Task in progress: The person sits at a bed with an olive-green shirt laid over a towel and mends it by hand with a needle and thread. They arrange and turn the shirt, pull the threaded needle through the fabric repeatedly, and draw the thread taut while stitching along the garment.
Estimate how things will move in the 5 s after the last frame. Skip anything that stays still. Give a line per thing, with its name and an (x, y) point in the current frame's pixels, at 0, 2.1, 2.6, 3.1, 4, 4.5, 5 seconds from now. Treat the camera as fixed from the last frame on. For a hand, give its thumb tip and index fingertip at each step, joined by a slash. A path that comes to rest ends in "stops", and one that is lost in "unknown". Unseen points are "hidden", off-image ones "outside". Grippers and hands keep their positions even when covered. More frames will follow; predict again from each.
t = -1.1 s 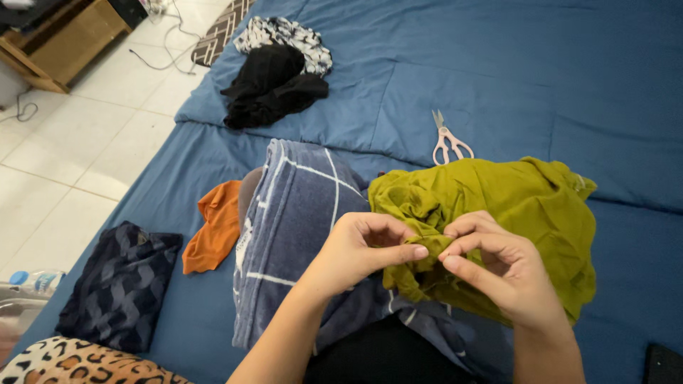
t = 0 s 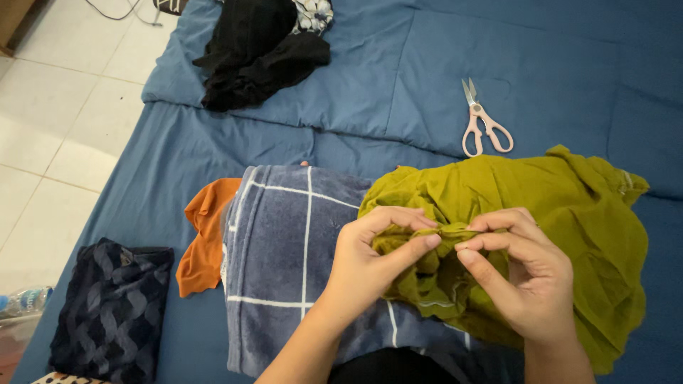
sewing needle with dark thread: (461, 233) hidden hidden hidden (446, 245) (443, 246) (452, 262)
left hand: (434, 242)/(427, 231) (409, 224)/(414, 221) (431, 258)/(435, 253) (424, 237)/(427, 231) (425, 233)/(428, 228) (435, 243)/(435, 232) (446, 280)/(452, 262)

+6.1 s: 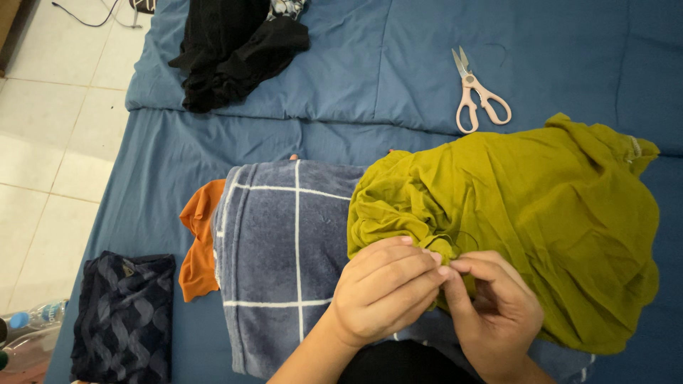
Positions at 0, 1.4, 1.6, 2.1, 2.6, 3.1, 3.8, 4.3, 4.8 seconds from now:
sewing needle with dark thread: (446, 265) (426, 243) (418, 232) (393, 209) (368, 195) (412, 219) (415, 218) (396, 204) (409, 191)
left hand: (440, 277)/(443, 268) (414, 250)/(416, 240) (413, 235)/(415, 231) (384, 210)/(390, 210) (361, 200)/(372, 202) (394, 220)/(405, 221) (408, 229)/(419, 230) (387, 208)/(398, 208) (386, 225)/(393, 208)
right hand: (448, 271)/(454, 262) (436, 252)/(456, 238) (429, 249)/(448, 235) (422, 270)/(427, 244) (487, 287)/(480, 253) (497, 250)/(487, 222) (414, 210)/(406, 199) (411, 207)/(401, 200) (422, 194)/(420, 191)

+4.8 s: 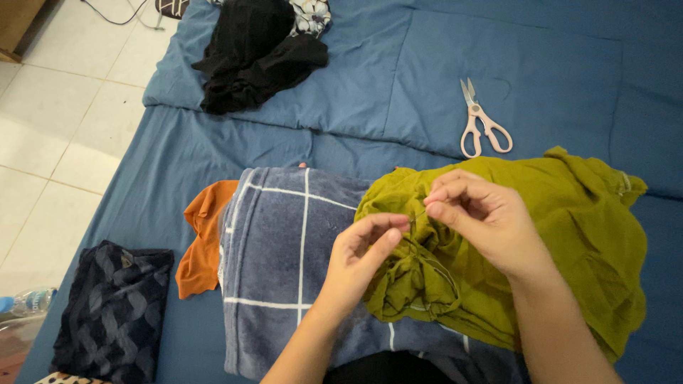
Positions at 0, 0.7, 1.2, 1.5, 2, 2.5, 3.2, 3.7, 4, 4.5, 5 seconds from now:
sewing needle with dark thread: (424, 206) (439, 184) (438, 154) (462, 103) (490, 84) (483, 90) (465, 83) (522, 62) (526, 60) (528, 58) (538, 53)
left hand: (399, 236)/(406, 221) (417, 270)/(421, 264) (416, 271)/(421, 267) (418, 271)/(421, 266) (425, 277)/(427, 273) (434, 288)/(438, 285) (433, 257)/(436, 258) (440, 273)/(439, 273) (444, 277)/(442, 275) (446, 290)/(448, 287) (455, 306)/(452, 302)
right hand: (436, 209)/(434, 206) (450, 185)/(447, 180) (459, 145)/(456, 142) (471, 101)/(471, 96) (500, 80)/(497, 81) (488, 85)/(500, 83) (473, 87)/(475, 76) (527, 66)/(534, 60) (530, 63)/(536, 59) (530, 60)/(539, 56) (534, 54)/(543, 53)

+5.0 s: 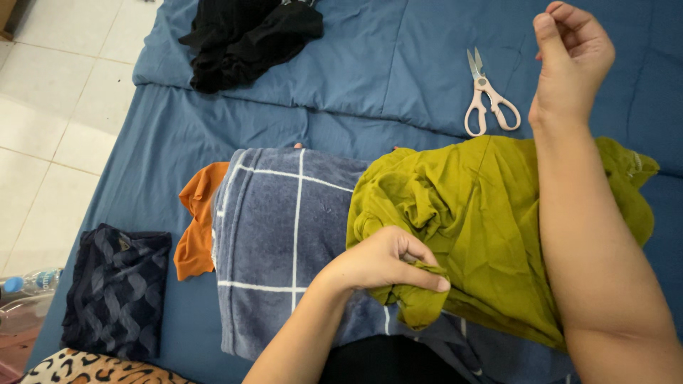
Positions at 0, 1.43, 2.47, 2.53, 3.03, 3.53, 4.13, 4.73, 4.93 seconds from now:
sewing needle with dark thread: (542, 15) hidden (422, 236) (420, 235) (413, 233) (416, 232) (446, 256) (446, 254) (438, 251)
left hand: (442, 288)/(440, 284) (391, 218)/(397, 220) (396, 238)/(400, 231) (396, 238)/(401, 231) (396, 239)/(401, 229) (403, 240)/(401, 229) (429, 274)/(433, 265) (436, 276)/(439, 264) (426, 269)/(428, 259)
right hand: (538, 16)/(548, 14) outside/(682, 111) (427, 253)/(427, 247) (426, 252)/(428, 244) (420, 246)/(424, 236) (424, 241)/(429, 233) (444, 254)/(456, 253) (446, 261)/(453, 255) (439, 258)/(444, 253)

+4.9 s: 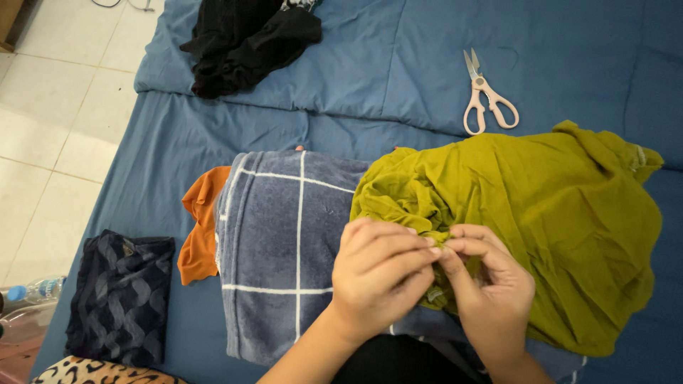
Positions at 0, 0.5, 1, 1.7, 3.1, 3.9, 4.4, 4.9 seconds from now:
sewing needle with dark thread: (442, 245) (433, 236) (425, 234) (383, 209) (320, 178) (341, 182) (374, 202) (354, 193)
left hand: (430, 262)/(433, 251) (419, 242)/(418, 232) (418, 239)/(415, 234) (374, 208)/(375, 207) (314, 182)/(324, 185) (341, 179)/(354, 207) (439, 246)/(387, 230) (405, 219)/(366, 215)
right hand: (443, 252)/(448, 247) (434, 246)/(438, 238) (427, 243)/(437, 234) (422, 265)/(421, 250) (511, 253)/(509, 278) (477, 194)/(458, 197) (494, 196)/(477, 199) (560, 160)/(528, 192)

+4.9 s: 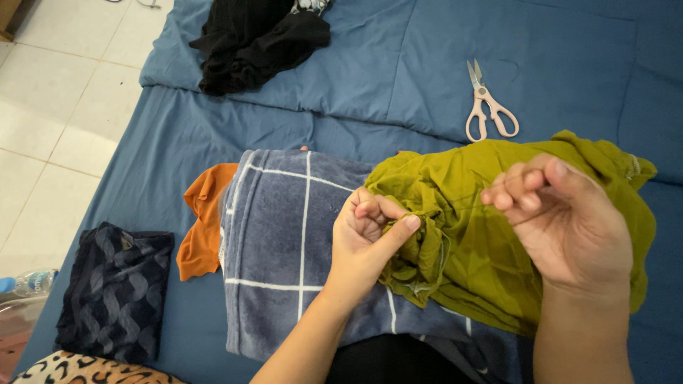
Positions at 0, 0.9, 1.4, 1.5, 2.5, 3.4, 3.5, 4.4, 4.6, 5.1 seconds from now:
sewing needle with dark thread: (363, 194) (349, 191) (327, 184) (318, 184) (457, 221) (420, 214) (424, 211) (463, 225) (454, 232) (464, 222)
left hand: (411, 221)/(373, 216) (397, 212)/(359, 205) (361, 194)/(332, 195) (349, 190)/(324, 192) (322, 169)/(334, 145) (390, 193)/(402, 158) (413, 215)/(422, 190) (389, 185)/(402, 181) (433, 207)/(440, 204) (458, 241)/(467, 233)
right hand: (564, 167)/(534, 197) (491, 208)/(501, 202) (486, 200)/(503, 192) (487, 199)/(503, 189) (475, 229)/(464, 221) (426, 226)/(424, 221) (430, 225)/(428, 218) (492, 236)/(480, 229) (474, 245)/(462, 241) (486, 227)/(474, 229)

